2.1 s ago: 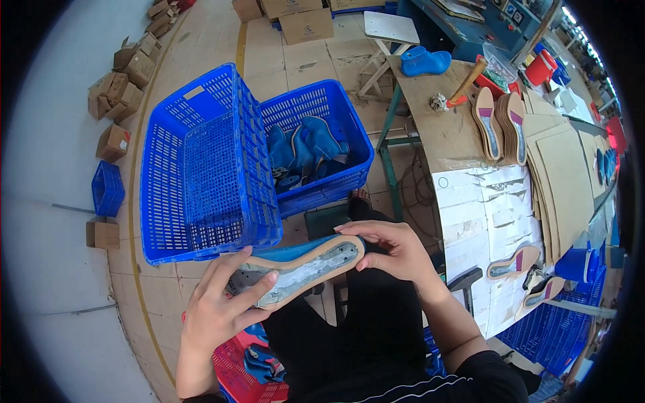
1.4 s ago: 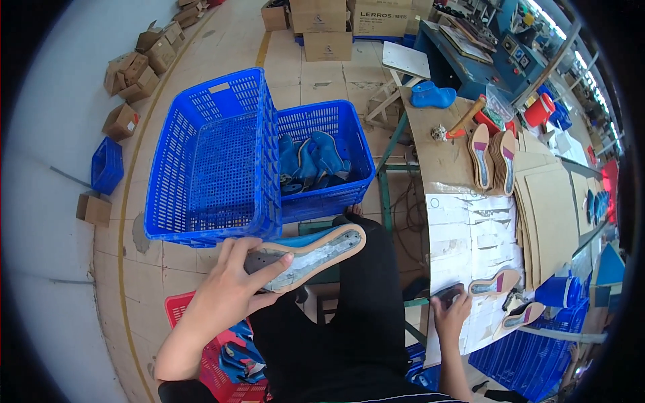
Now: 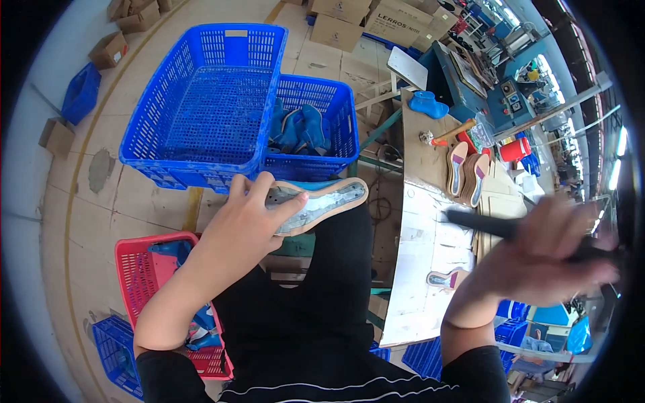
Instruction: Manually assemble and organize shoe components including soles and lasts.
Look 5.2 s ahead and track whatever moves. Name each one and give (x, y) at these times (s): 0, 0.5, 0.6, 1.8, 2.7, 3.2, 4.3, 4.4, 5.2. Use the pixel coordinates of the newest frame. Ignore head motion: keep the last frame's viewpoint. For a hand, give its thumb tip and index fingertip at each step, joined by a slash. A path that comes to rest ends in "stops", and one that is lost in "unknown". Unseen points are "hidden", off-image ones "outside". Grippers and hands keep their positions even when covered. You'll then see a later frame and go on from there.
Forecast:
blue shoe last with tan-edged insole attached: (316, 205) (306, 205) (306, 204) (429, 274) (451, 311) (444, 297) stops
black hammer: (549, 238) (390, 213) (385, 209) (407, 283) (400, 293) stops
tan insole with grey underside: (446, 279) (446, 279) (446, 279) (446, 279) (446, 279) (438, 275) (470, 241) (472, 239) (458, 253)
left hand: (272, 237)/(298, 202) (271, 240)/(297, 202) (269, 239)/(295, 203) (462, 261)/(450, 251) (416, 271)/(416, 255) (194, 299)/(191, 303) (208, 294)/(212, 296) (201, 298)/(211, 299) (205, 319)/(201, 324)
right hand: (594, 242)/(567, 234) (374, 200)/(379, 209) (365, 200)/(373, 202) (402, 285)/(409, 280) (443, 314)/(455, 312) (446, 263)/(458, 257) (479, 230)/(471, 224) (479, 226)/(471, 220) (468, 240)/(461, 229)

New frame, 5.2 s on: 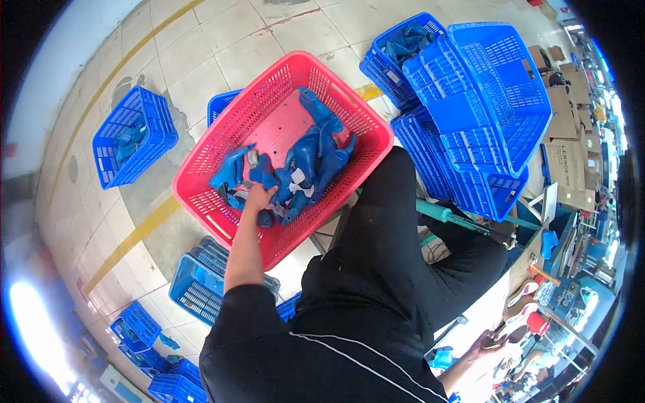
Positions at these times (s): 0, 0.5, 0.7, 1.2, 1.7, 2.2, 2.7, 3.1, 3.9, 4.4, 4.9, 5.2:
blue shoe last: (230, 169) (230, 169) (230, 169) (230, 159) (232, 165) (341, 179) (528, 218) (541, 227) (506, 204) (536, 226) (539, 236) (538, 238)
tan insole with grey underside: (501, 339) (501, 283) (513, 288) (501, 281) (501, 299) (522, 291) (508, 317) (507, 318) (551, 239) (526, 226) (527, 242) (525, 241)
blue shoe last: (263, 175) (271, 176) (279, 176) (261, 174) (261, 174) hidden hidden hidden hidden hidden hidden hidden
left hand: (274, 191)/(262, 189) (264, 195)/(269, 200) (266, 191)/(269, 188) (236, 169)/(215, 154) (238, 172)/(238, 157) (285, 133)/(329, 118) (537, 187)/(547, 171) (545, 223)/(554, 193) (513, 218)/(508, 181) (527, 212)/(535, 184) (519, 246)/(541, 241) (519, 239)/(539, 237)
right hand: (505, 337)/(506, 328) (494, 305)/(513, 292) (494, 308)/(513, 301) (491, 305)/(509, 293) (487, 324)/(505, 312) (492, 304)/(506, 302) (478, 321)/(491, 319) (480, 322)/(492, 319) (536, 264)/(553, 250) (521, 259)/(542, 238) (517, 265)/(532, 249) (524, 267)/(532, 249)

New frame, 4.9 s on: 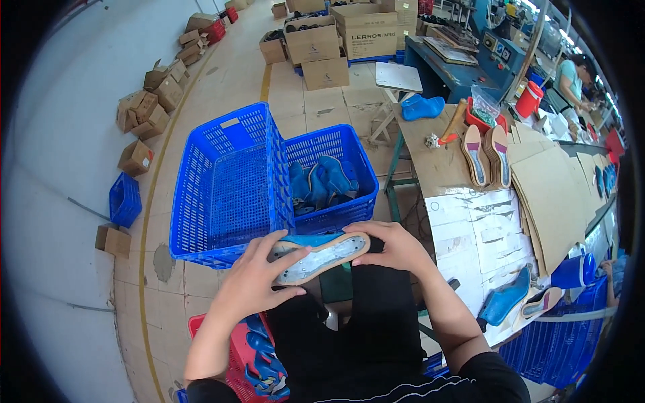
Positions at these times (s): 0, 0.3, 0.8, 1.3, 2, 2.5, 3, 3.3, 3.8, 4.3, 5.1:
black hammer: (451, 286) (451, 286) (451, 286) (451, 286) (451, 286) (451, 286) (451, 286) (451, 286) (451, 302) (433, 282) (537, 209)
left hand: (301, 291)/(309, 251) (294, 289)/(303, 256) (296, 290)/(305, 259) (296, 291)/(305, 261) (293, 293)/(308, 263) (291, 295)/(307, 265) (297, 293)/(307, 262) (295, 293)/(307, 264) (291, 295)/(307, 265) (297, 297)/(313, 267) (288, 290)/(307, 267)
right hand: (356, 265)/(348, 231) (359, 258)/(349, 231) (369, 238)/(352, 230) (366, 237)/(351, 228) (367, 242)/(352, 227) (364, 261)/(351, 229) (365, 260)/(350, 230) (369, 234)/(351, 230) (446, 311)/(463, 297) (424, 282)/(424, 284) unknown

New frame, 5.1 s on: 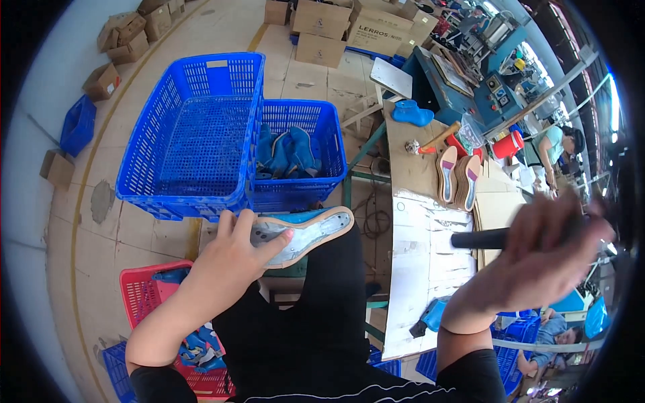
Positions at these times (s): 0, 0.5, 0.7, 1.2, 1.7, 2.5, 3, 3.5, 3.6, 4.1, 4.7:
black hammer: (539, 234) (409, 253) (403, 248) (393, 223) (372, 224) (376, 290) (411, 290) (404, 297) stops
blue shoe last: (297, 217) (301, 216) (299, 217) (300, 217) (294, 216) (316, 280) (317, 284) (361, 294) (379, 295) (467, 333) (460, 331)
tan insole with grey underside: (301, 236) (304, 236) (302, 236) (302, 237) (292, 233) (286, 209) (293, 212) (341, 239) (363, 243) hidden hidden
left hand: (259, 260)/(287, 237) (261, 263)/(288, 236) (258, 263)/(288, 235) (258, 267)/(288, 239) (252, 244)/(272, 225) (304, 220)/(302, 218) (312, 224)/(309, 221) (347, 246)/(345, 242) (354, 248)/(354, 245) (392, 281)/(398, 263) (325, 220)/(332, 203)
right hand: (603, 228)/(574, 202) (397, 243)/(398, 251) (394, 236)/(395, 235) (369, 230)/(382, 223) (351, 226)/(365, 217) (369, 283)/(362, 290) (406, 295)/(414, 289) (364, 357)/(374, 293) (384, 351)/(390, 299) (449, 339)/(466, 336) (427, 324)/(444, 323)

